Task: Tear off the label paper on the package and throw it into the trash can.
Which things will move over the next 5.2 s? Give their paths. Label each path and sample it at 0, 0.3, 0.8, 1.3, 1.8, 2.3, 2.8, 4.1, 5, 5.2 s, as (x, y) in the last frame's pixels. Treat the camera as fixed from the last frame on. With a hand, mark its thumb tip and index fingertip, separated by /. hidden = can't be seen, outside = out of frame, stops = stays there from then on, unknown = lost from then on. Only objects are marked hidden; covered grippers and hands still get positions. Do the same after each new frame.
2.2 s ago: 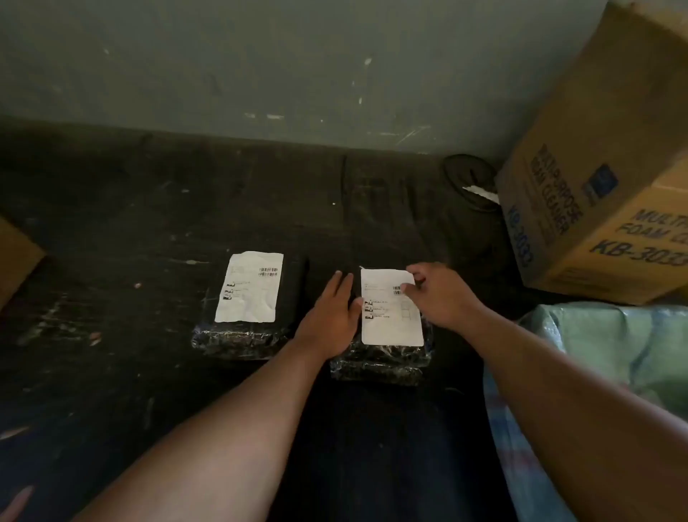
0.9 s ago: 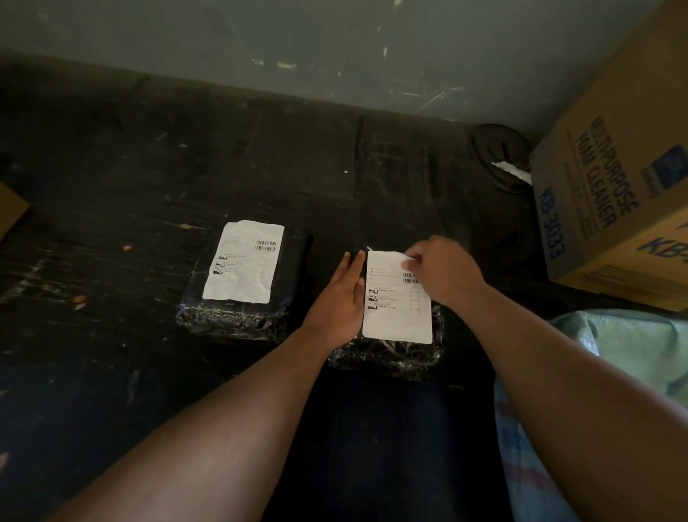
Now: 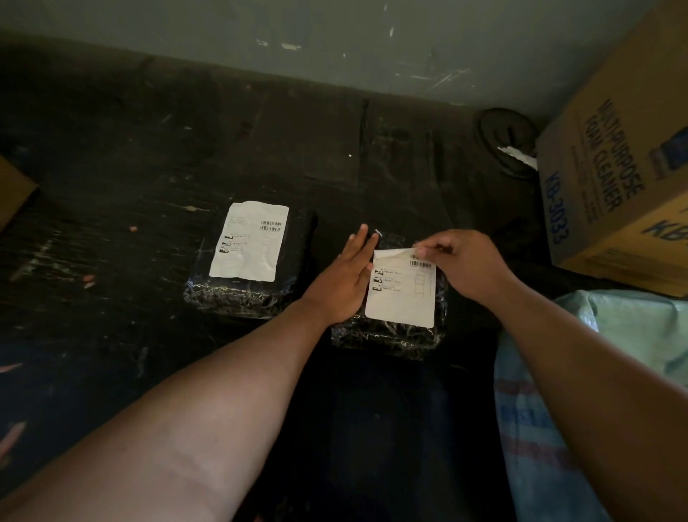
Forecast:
white shipping label: (402, 287) (402, 283) (403, 283) (404, 294) (405, 314) (455, 303) (604, 356) outside outside outside
left hand: (373, 264)/(374, 232) (370, 262)/(373, 232) (392, 336)/(371, 247) (391, 334)/(371, 250) (387, 333)/(371, 254) (390, 333)/(373, 250) (416, 334)/(391, 249) (631, 402)/(607, 323) stops
right hand: (419, 251)/(413, 248) (422, 239)/(416, 240) (415, 238)/(411, 241) (425, 256)/(417, 254) (436, 291)/(428, 282) (504, 274)/(501, 232) (671, 321)/(652, 306) outside outside outside

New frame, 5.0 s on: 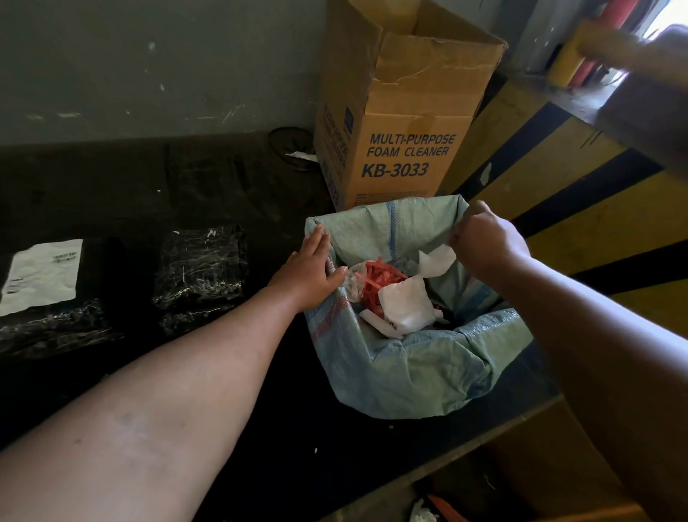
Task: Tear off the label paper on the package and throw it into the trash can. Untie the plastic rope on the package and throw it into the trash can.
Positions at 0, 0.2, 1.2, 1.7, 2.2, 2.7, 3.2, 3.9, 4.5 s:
white shipping label: (436, 260) (436, 265) (435, 281) (440, 294) (447, 305) (432, 301) hidden hidden hidden
left hand: (346, 267)/(326, 230) (345, 267)/(326, 230) (345, 266)/(326, 231) (345, 266)/(325, 232) (346, 266)/(326, 233) (347, 263)/(324, 229) (207, 262)/(178, 230) stops
right hand: (459, 235)/(465, 239) (464, 238)/(449, 232) (457, 270)/(447, 262) (478, 289)/(479, 287) (472, 280)/(467, 281) (422, 260)/(425, 255) (238, 241)/(244, 232) (211, 233)/(210, 232) (211, 236)/(211, 231)

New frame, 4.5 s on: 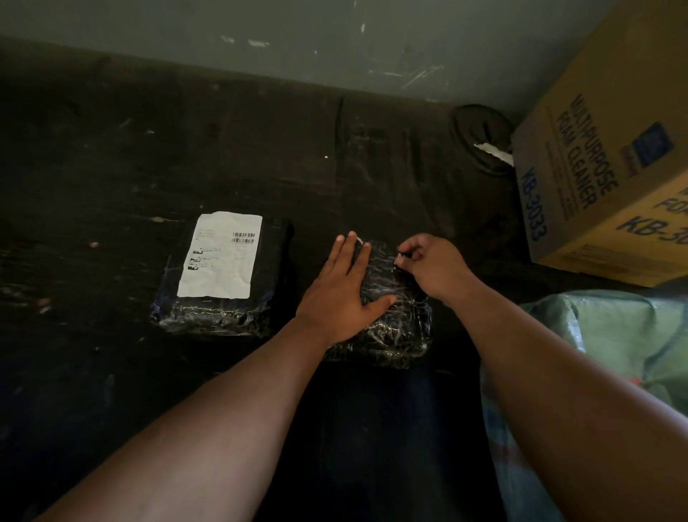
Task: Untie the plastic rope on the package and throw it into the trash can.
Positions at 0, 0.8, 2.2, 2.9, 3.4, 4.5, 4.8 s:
small clear plastic strip: hidden hidden (397, 263) (398, 260) (397, 262) (433, 274) (591, 316)
left hand: (393, 295)/(364, 240) (394, 294)/(364, 239) (393, 296)/(363, 241) (392, 296)/(362, 240) (392, 295)/(362, 241) (395, 294)/(366, 240) (451, 307)/(429, 249)
right hand: (396, 257)/(398, 251) (395, 260)/(397, 255) (400, 255)/(397, 253) (405, 251)/(401, 252) (404, 262)/(400, 258) (432, 252)/(430, 260) (569, 288)/(588, 299)

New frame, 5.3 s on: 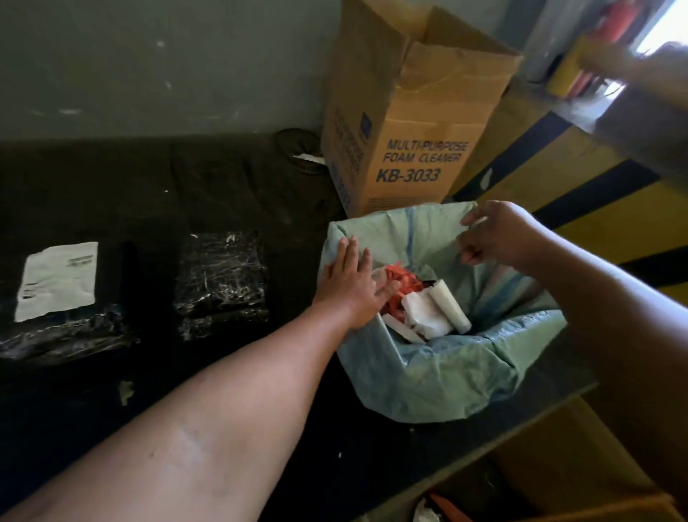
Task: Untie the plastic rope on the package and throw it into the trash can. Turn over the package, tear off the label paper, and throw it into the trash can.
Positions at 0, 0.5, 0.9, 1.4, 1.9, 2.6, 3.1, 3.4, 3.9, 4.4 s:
black plastic-wrapped package: (221, 274) (221, 274) (221, 274) (221, 274) (221, 274) (221, 274) (221, 274) (212, 271) (214, 271) (231, 323)
left hand: (397, 279)/(364, 244) (389, 281)/(358, 246) (389, 280)/(360, 246) (388, 281)/(360, 247) (387, 281)/(361, 248) (276, 257)/(253, 227) (177, 282)/(155, 258) (198, 354)/(164, 328) (209, 380)/(172, 349) (199, 413)/(167, 382)
right hand: (465, 241)/(464, 232) (465, 236)/(476, 242) (454, 240)/(474, 252) (469, 248)/(457, 241) (468, 249)/(452, 241) (306, 226)/(313, 214) (216, 251)/(245, 231) (222, 259)/(250, 232) (226, 257)/(252, 228) (248, 308)/(266, 279)

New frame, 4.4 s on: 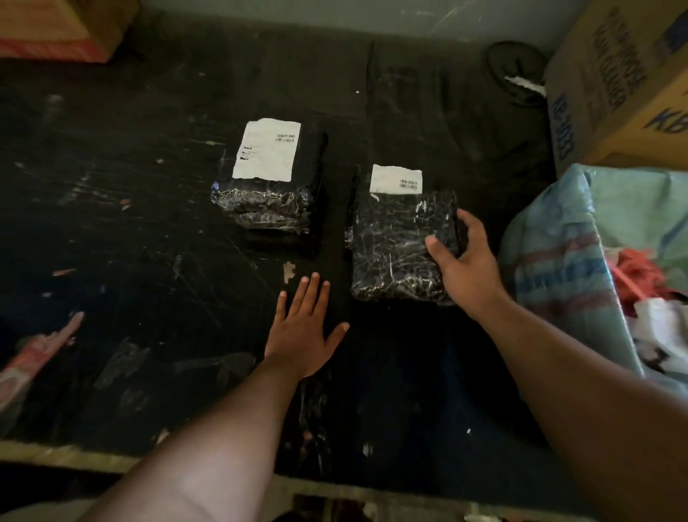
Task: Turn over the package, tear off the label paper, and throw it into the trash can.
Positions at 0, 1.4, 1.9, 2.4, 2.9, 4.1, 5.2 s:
black plastic-wrapped package: (404, 246) (391, 326) stops
left hand: (344, 319)/(323, 279) (377, 229)/(350, 192) (404, 221)/(360, 173) (405, 236)/(359, 175) (404, 236)/(359, 176) stops
right hand: (430, 238)/(457, 213) (427, 206)/(438, 196) (411, 171)/(418, 164) (411, 169)/(410, 170) (404, 168)/(406, 152) (400, 167)/(400, 171) (403, 168)/(400, 173)

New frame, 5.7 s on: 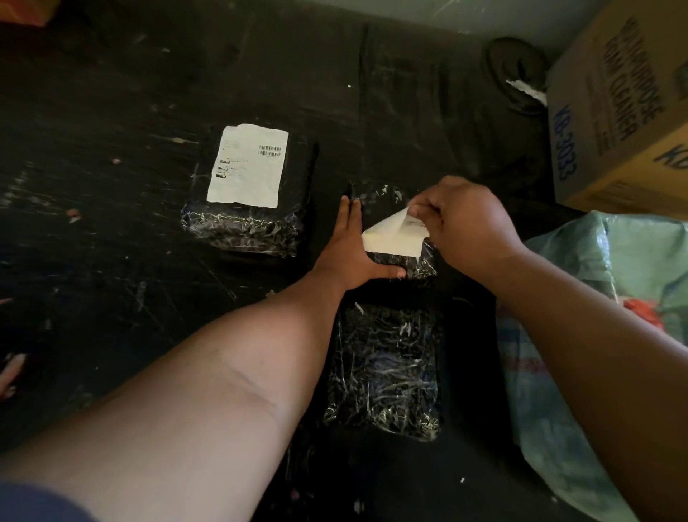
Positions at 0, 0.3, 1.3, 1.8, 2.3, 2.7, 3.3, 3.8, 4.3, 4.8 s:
white shipping label: (396, 235) (399, 240) (466, 188) (670, 219) outside outside outside outside outside outside
left hand: (403, 275)/(352, 199) (402, 275)/(351, 200) (402, 280)/(360, 197) (456, 264)/(423, 198) outside/(635, 270) (647, 342)/(634, 270) (642, 341)/(633, 269) (638, 341)/(630, 269) (638, 342)/(631, 268) (611, 287)/(580, 199)
right hand: (417, 197)/(411, 198) (427, 211)/(420, 211) (514, 158)/(502, 149) outside outside outside outside outside outside (669, 238)/(676, 213)

